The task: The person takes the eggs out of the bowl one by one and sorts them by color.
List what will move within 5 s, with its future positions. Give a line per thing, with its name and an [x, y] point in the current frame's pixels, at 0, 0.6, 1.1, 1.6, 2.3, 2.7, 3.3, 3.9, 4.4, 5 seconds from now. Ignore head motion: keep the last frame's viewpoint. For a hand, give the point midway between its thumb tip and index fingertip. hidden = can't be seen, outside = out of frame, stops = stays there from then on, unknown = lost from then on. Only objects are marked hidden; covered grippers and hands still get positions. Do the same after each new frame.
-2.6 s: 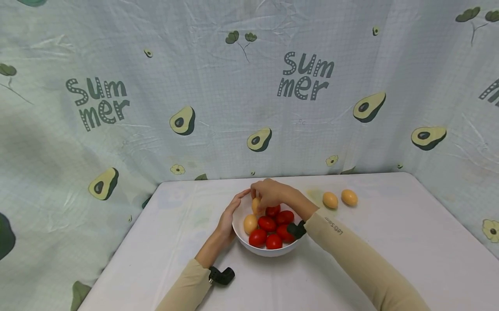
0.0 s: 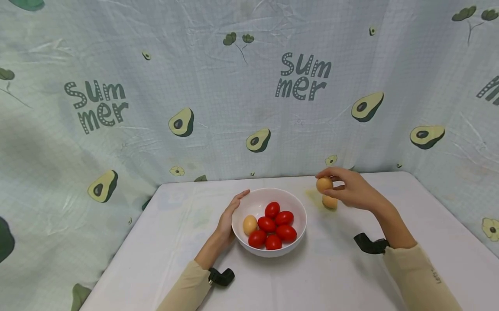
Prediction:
yellow egg: [324, 185] [339, 182] [350, 179] [359, 180] [368, 189] [370, 192] [369, 196] stops
right hand: [317, 186] [330, 180] [341, 176] [351, 176] [361, 183] [362, 188] [364, 193] stops

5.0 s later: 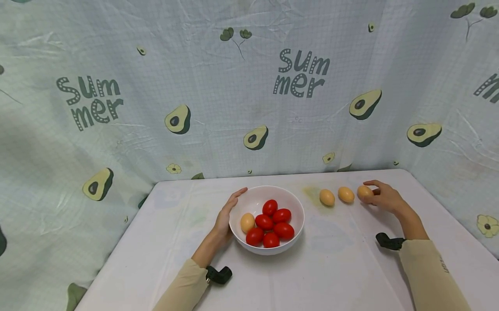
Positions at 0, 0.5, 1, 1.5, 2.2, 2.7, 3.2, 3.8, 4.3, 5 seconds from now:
right hand: [360, 191] [362, 190] [363, 186] [358, 179] [350, 169] [341, 167] [330, 167] [304, 176] [273, 193] [247, 196]

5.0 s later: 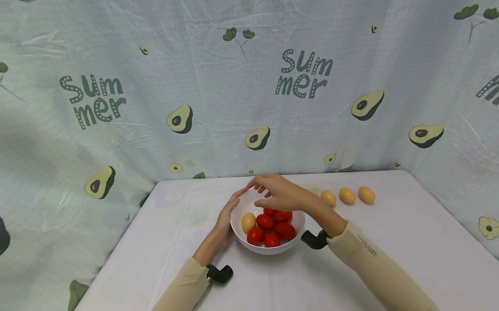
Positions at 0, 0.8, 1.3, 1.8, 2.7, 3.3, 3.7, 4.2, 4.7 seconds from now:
yellow egg: [249, 223] [249, 223] [249, 223] [248, 222] [248, 217] [251, 204] [256, 200] [268, 197] [280, 196]
right hand: [248, 196] [241, 201] [241, 208] [242, 219] [242, 219] [244, 206] [249, 200] [262, 197] [276, 196]

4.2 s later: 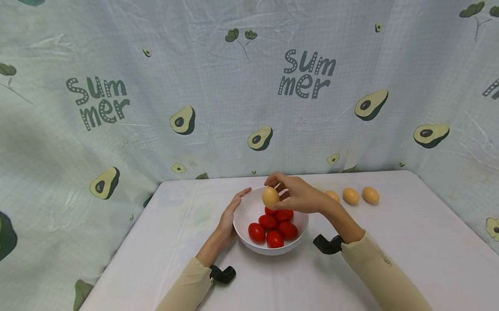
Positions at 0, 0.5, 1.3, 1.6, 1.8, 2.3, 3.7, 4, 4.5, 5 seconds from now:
yellow egg: [271, 198] [283, 196] [299, 191] [307, 190] [311, 188] [321, 183] [354, 175] [360, 174] [370, 174] [379, 176]
right hand: [265, 197] [279, 197] [293, 192] [301, 191] [304, 189] [315, 183] [347, 173] [354, 172] [363, 172] [372, 174]

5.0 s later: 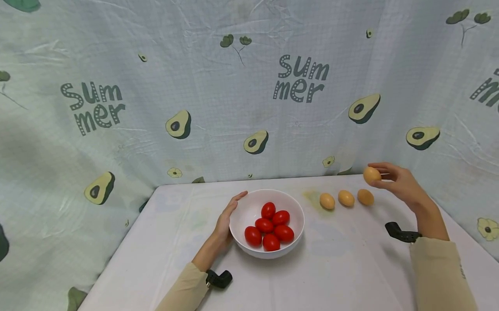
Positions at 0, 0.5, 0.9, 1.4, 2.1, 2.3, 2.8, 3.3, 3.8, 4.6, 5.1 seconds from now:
yellow egg: [372, 176] [378, 181] [383, 184] [385, 189] [384, 193] stops
right hand: [365, 174] [372, 178] [379, 182] [384, 187] [385, 190] [384, 191] [384, 191] [378, 183] [352, 174] [303, 183] [280, 209]

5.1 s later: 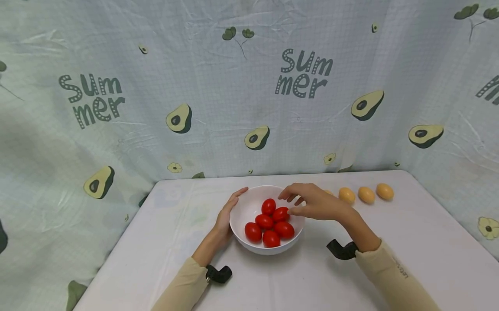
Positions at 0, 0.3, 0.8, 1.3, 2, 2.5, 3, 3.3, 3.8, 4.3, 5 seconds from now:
red egg: [285, 230] [285, 230] [285, 230] [282, 228] [282, 228] [283, 224] [286, 217] [289, 211] [294, 203] [308, 199] [325, 201]
right hand: [281, 206] [277, 217] [275, 230] [276, 236] [277, 235] [278, 230] [279, 219] [279, 213] [282, 206] [299, 203] [317, 205]

